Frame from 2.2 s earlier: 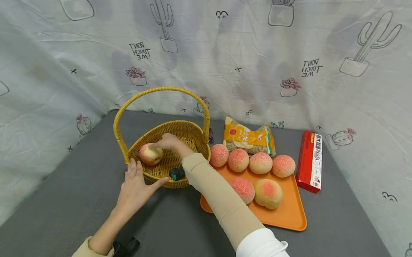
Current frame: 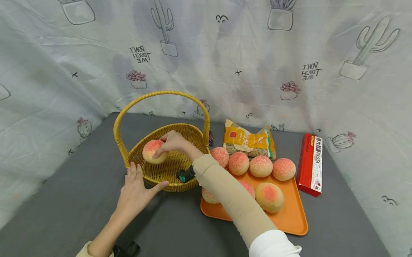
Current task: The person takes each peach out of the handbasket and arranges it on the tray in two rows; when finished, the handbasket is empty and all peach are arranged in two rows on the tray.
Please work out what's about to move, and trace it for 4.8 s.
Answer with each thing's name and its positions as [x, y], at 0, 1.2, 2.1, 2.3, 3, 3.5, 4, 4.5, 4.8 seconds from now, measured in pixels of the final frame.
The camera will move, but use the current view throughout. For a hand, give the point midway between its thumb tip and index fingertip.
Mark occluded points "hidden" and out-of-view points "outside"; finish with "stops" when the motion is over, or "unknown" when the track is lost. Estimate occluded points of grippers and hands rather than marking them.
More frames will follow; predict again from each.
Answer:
pink and yellow peach: [154, 151] [200, 157] [244, 165] [253, 166] [283, 172] [293, 181] [298, 194] [297, 201] [297, 202]
right hand: [152, 151] [200, 153] [246, 162] [256, 164] [286, 171] [296, 179] [300, 193] [298, 200] [298, 202]

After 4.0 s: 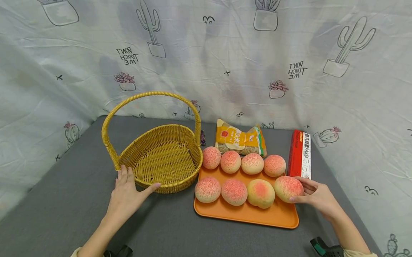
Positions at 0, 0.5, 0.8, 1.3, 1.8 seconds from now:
pink and yellow peach: [288, 189] [288, 196] [288, 196] stops
right hand: [291, 188] [289, 195] [289, 196] [288, 197] [289, 187]

